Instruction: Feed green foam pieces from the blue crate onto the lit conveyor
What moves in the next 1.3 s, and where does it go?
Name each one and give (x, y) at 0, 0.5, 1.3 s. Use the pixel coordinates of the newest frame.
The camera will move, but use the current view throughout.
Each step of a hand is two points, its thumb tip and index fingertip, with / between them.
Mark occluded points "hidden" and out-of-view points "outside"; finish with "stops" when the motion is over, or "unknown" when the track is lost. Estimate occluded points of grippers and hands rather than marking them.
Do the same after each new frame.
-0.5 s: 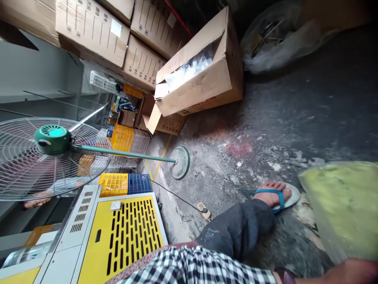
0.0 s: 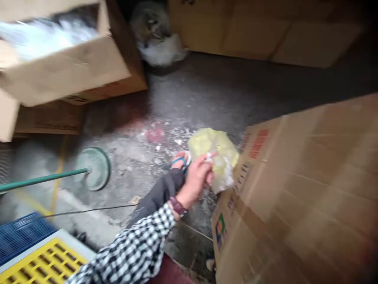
clear plastic bag of yellow-green foam pieces: (214, 156) (211, 143) (219, 160)
left hand: (217, 161)/(220, 155) (200, 141)/(208, 138) unknown

